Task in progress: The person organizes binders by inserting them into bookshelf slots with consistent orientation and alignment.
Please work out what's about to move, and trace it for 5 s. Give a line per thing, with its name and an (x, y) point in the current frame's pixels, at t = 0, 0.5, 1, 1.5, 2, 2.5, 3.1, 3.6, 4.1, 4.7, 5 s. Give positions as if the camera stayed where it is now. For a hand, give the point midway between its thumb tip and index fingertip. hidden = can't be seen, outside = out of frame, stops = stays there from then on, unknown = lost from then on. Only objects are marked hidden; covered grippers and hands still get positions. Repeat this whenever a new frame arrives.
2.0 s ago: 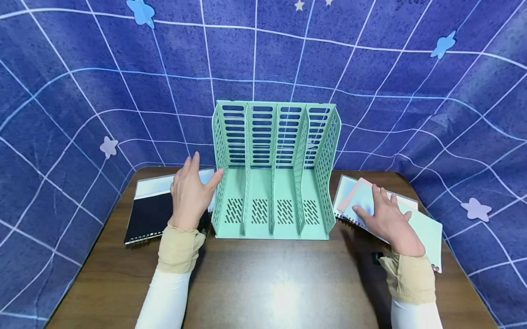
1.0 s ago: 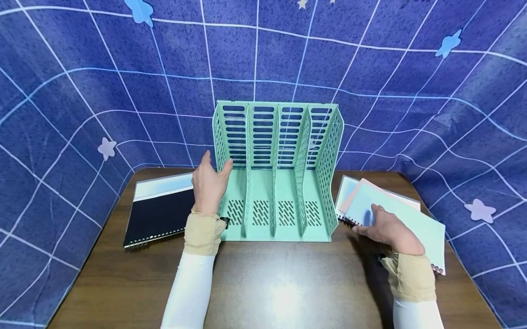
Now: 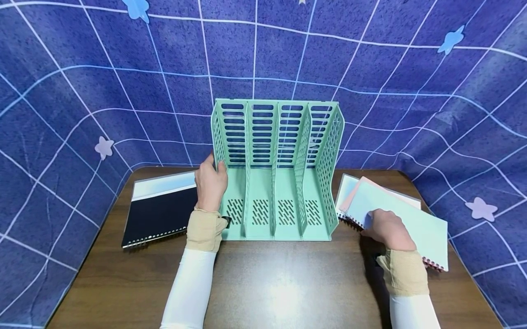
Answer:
light blue binder notebook with red rings: (403, 217) (403, 216) (404, 217) (406, 217) (408, 215) (410, 210) (388, 197) (383, 187) stops
right hand: (362, 229) (365, 229) (364, 229) (367, 227) (369, 224) (370, 214) (378, 209) (381, 206) (381, 201) (385, 200) (388, 197)

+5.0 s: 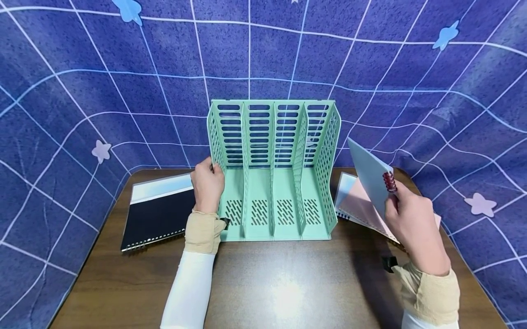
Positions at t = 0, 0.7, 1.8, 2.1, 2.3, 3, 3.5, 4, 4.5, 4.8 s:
light blue binder notebook with red rings: (375, 182) (379, 183) (387, 171) (387, 170) (385, 170) (359, 162) (343, 158) (328, 162) (320, 164) (319, 164)
right hand: (386, 194) (396, 196) (408, 194) (408, 197) (406, 197) (376, 191) (355, 186) (334, 187) (324, 187) (323, 185)

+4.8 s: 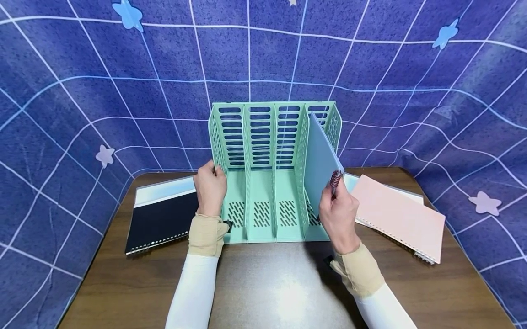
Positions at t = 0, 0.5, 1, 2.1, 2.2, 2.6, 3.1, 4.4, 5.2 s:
right hand: (324, 186) (318, 182) (313, 181) (308, 178) (308, 177) (309, 175) (321, 177) (363, 209) (367, 226)

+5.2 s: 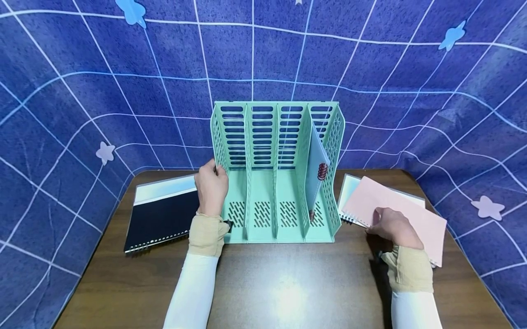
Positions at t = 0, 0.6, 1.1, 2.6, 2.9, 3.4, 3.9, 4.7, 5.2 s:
pink binder notebook: (403, 212) (403, 213) (404, 215) (410, 211) (411, 209) (388, 194) (395, 181) (397, 182) (390, 183)
right hand: (368, 228) (369, 226) (369, 226) (377, 222) (379, 218) (389, 211) (398, 201) (399, 190) (397, 191)

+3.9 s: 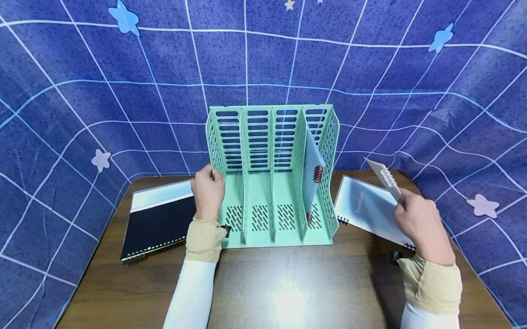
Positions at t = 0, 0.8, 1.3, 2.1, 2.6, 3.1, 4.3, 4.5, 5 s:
pink binder notebook: (387, 182) (387, 183) (381, 184) (381, 176) (381, 174) (381, 170) (352, 156) (348, 155) (337, 158)
right hand: (394, 201) (394, 190) (392, 192) (394, 188) (396, 188) (395, 187) (355, 179) (351, 180) (338, 187)

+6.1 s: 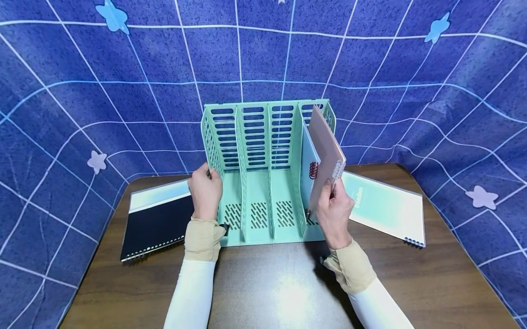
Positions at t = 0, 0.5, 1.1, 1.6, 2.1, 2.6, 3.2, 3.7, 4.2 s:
pink binder notebook: (325, 159) (323, 158) (322, 162) (322, 164) (319, 165) (318, 166) (316, 168) (317, 168) (317, 172)
right hand: (321, 182) (320, 182) (312, 178) (310, 181) (309, 186) (308, 188) (307, 192) (309, 190) (326, 174)

